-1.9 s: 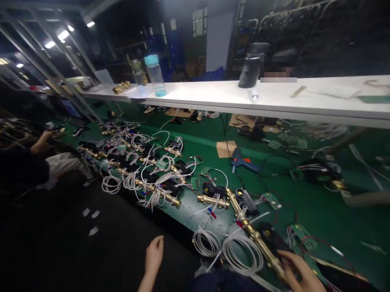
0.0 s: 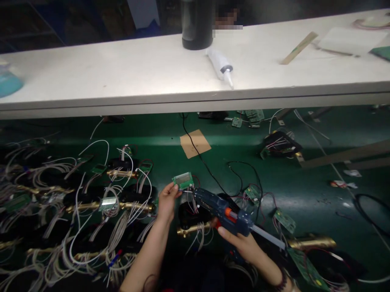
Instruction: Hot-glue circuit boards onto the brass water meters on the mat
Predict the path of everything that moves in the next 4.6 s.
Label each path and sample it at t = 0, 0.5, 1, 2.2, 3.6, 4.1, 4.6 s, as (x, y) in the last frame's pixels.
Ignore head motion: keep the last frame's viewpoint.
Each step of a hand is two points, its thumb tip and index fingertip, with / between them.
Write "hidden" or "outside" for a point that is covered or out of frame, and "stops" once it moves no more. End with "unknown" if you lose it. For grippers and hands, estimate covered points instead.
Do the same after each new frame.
blue hot glue gun: (224, 213) (220, 216) (220, 215) (223, 214) hidden outside outside
green circuit board with display: (252, 194) (252, 194) (252, 194) (252, 194) (252, 194) (247, 186) (250, 182)
left hand: (177, 186)/(175, 183) (176, 188)/(175, 185) (179, 186)/(176, 184) (175, 188)/(174, 185) (213, 190)/(215, 187) (256, 195)/(253, 190) (254, 189)/(245, 184)

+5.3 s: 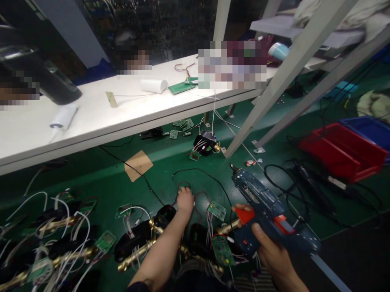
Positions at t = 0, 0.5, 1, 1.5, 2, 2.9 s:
blue hot glue gun: (268, 213) (215, 225) (210, 222) (210, 223) (212, 224) (214, 221)
green circuit board with display: (185, 187) (173, 198) (172, 201) stops
left hand: (192, 196)/(188, 190) (169, 202)/(168, 200) (168, 206)/(168, 202) stops
right hand: (249, 223)/(238, 207) (212, 238)/(206, 239) (205, 237)/(203, 236) (204, 237)/(204, 238) (205, 237)/(204, 235) (207, 231)/(206, 232)

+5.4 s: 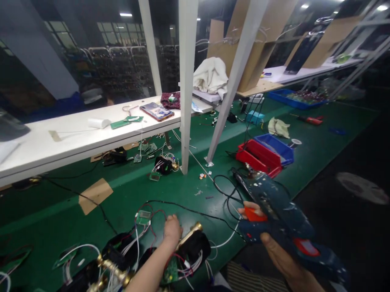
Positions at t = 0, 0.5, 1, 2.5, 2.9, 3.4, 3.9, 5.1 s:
blue hot glue gun: (280, 223) (204, 234) (196, 243) (196, 237) (197, 236) (197, 237) (217, 219) (232, 258)
green circuit board with display: hidden (152, 238) (152, 245) (152, 242) (152, 240) (153, 239) (162, 227) (162, 223)
green circuit board with display: (171, 269) (171, 269) (171, 269) (171, 269) (171, 269) (171, 269) (171, 269) (178, 240)
left hand: (180, 229)/(175, 220) (149, 242)/(148, 244) (148, 250)/(151, 248) (148, 246)/(151, 245) (148, 245)/(151, 244) (149, 243)/(151, 244) (159, 224)/(158, 231) (174, 227)/(172, 239)
right hand: (255, 232)/(250, 209) (207, 247)/(202, 254) (196, 261)/(196, 262) (195, 254)/(195, 259) (197, 252)/(198, 257) (195, 252)/(198, 258) (212, 231)/(212, 230) (233, 277)/(228, 280)

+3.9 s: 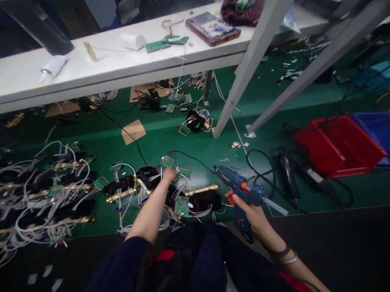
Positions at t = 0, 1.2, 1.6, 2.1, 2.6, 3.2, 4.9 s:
blue hot glue gun: (241, 188) (244, 223) (240, 216) (241, 217) (239, 216) (244, 210) (142, 141)
green circuit board with display: (182, 207) (195, 188) (198, 189) (198, 189) (196, 188) (198, 189) (196, 176)
left hand: (179, 169)/(177, 174) (194, 178)/(189, 185) (197, 179)/(190, 186) (197, 179)/(190, 186) (195, 178)/(189, 186) (196, 179)/(190, 186) (189, 197)/(186, 189)
right hand: (233, 196)/(229, 194) (241, 237)/(231, 233) (236, 231)/(230, 229) (236, 230)/(231, 229) (238, 232)/(229, 225) (240, 223)/(236, 225) (153, 146)/(148, 142)

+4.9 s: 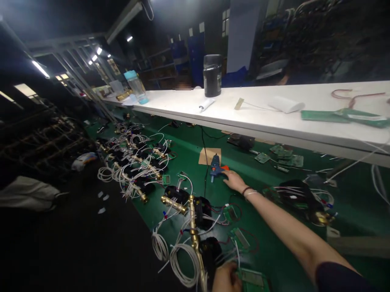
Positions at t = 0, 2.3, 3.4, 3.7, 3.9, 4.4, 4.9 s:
brass water meter with black housing: (175, 199) (175, 199) (178, 190) (186, 170) (186, 163) (185, 159) (185, 159)
brass water meter with black housing: (200, 214) (200, 214) (198, 209) (200, 208) (193, 207) (173, 194) (166, 183)
brass water meter with black housing: (207, 255) (215, 252) (217, 254) stops
left hand: (237, 281)/(236, 264) (209, 257)/(218, 247) (184, 196)/(185, 181) (190, 175)/(193, 165) (189, 168)/(193, 157) (157, 169)/(161, 163) (158, 162)/(159, 155)
right hand: (224, 180)/(221, 173) outside (201, 212)/(210, 207) (203, 215)/(213, 209) (196, 216)/(203, 206) (177, 200)/(179, 191) (165, 190)/(171, 178)

